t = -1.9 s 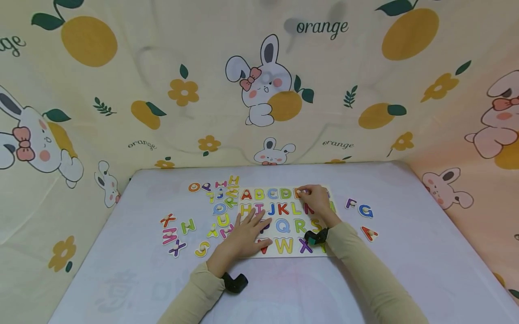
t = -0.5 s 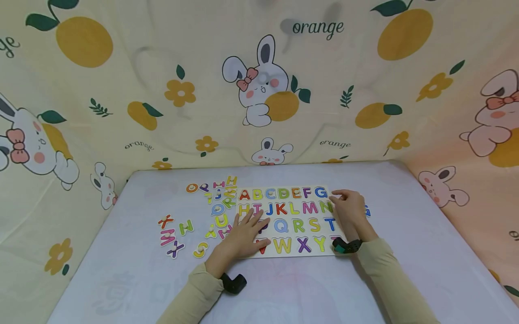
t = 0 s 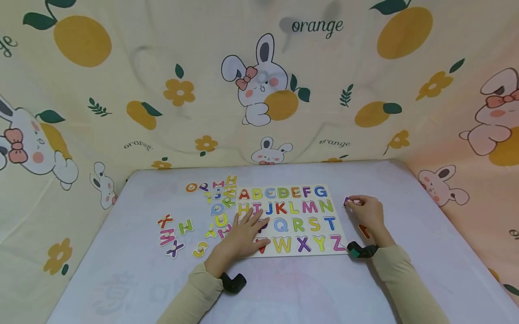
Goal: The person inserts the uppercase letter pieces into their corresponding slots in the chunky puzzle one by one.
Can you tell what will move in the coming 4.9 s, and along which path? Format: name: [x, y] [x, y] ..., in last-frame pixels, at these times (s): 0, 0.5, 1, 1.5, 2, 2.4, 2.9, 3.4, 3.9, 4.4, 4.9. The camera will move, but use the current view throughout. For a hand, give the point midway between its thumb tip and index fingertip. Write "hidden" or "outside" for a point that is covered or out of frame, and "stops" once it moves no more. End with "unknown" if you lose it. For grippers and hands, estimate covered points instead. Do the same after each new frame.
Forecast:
purple letter F piece: [348, 202] [347, 202] [336, 198] [316, 193] [307, 191] stops
right hand: [353, 201] [355, 201] [342, 197] [322, 191] [314, 189] [313, 190] [317, 190] [338, 196] [360, 199] [368, 207] [368, 208]

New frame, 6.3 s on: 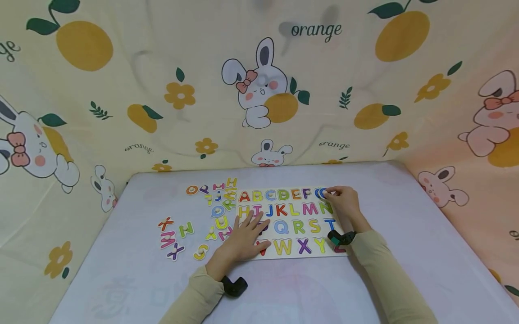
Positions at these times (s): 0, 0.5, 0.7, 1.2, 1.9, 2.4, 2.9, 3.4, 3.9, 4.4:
right hand: [330, 192] [326, 191] [325, 192] [326, 195] [323, 212] [321, 219] unknown

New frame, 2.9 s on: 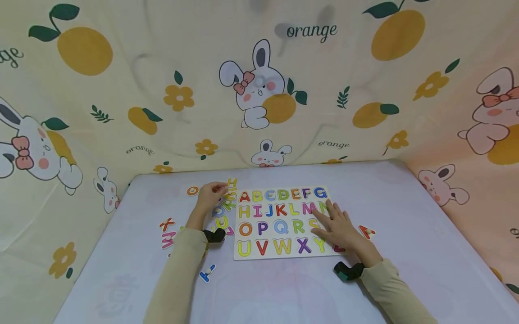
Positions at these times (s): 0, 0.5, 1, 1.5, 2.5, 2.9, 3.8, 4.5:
yellow letter H piece: [232, 184] [232, 184] [232, 183] [233, 183] [238, 195] [243, 208] stops
left hand: [232, 187] [233, 181] [234, 179] [237, 181] [242, 195] [246, 207] [248, 210] [235, 198]

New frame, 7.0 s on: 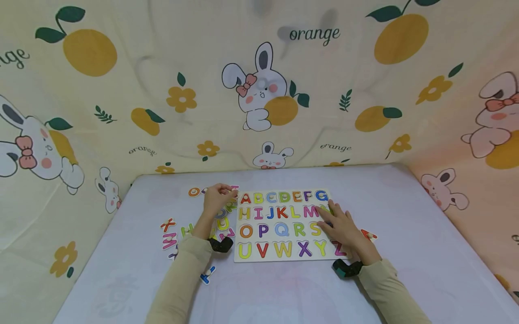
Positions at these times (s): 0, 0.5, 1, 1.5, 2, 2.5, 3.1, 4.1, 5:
pink letter I piece: [233, 188] [245, 197] [255, 208] [258, 211] stops
blue letter J piece: [220, 198] [220, 198] [220, 198] [220, 198] [220, 198] [220, 198] hidden [220, 197] [246, 203]
left hand: [239, 191] [251, 200] [260, 208] [264, 211] [263, 212] [256, 207] [227, 197] [225, 196] [253, 203]

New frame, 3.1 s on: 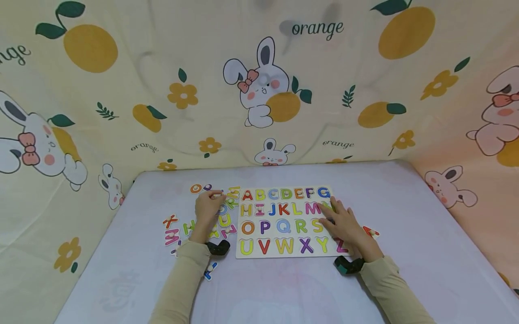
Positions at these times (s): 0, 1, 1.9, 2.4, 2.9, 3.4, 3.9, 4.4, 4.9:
blue letter J piece: hidden [221, 194] [248, 200] [267, 206] [273, 208] stops
left hand: [229, 194] [226, 193] [255, 199] [272, 206] [280, 208] [279, 208] [277, 207] [255, 202] [214, 201]

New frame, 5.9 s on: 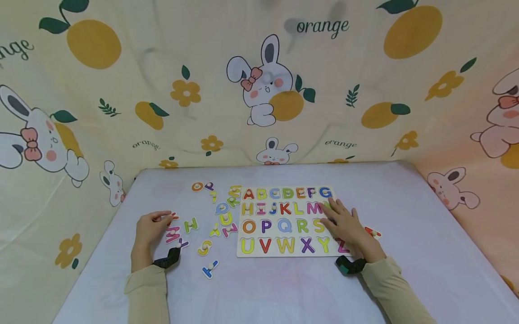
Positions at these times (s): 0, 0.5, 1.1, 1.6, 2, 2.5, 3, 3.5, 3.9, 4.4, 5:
red-orange letter K piece: [173, 217] [172, 215] [189, 210] [211, 205] [236, 206] [257, 205] [278, 206] [285, 207] stops
left hand: [176, 214] [175, 215] [192, 207] [215, 203] [240, 204] [260, 203] [279, 203] [287, 205] [288, 206] [289, 207] [266, 195]

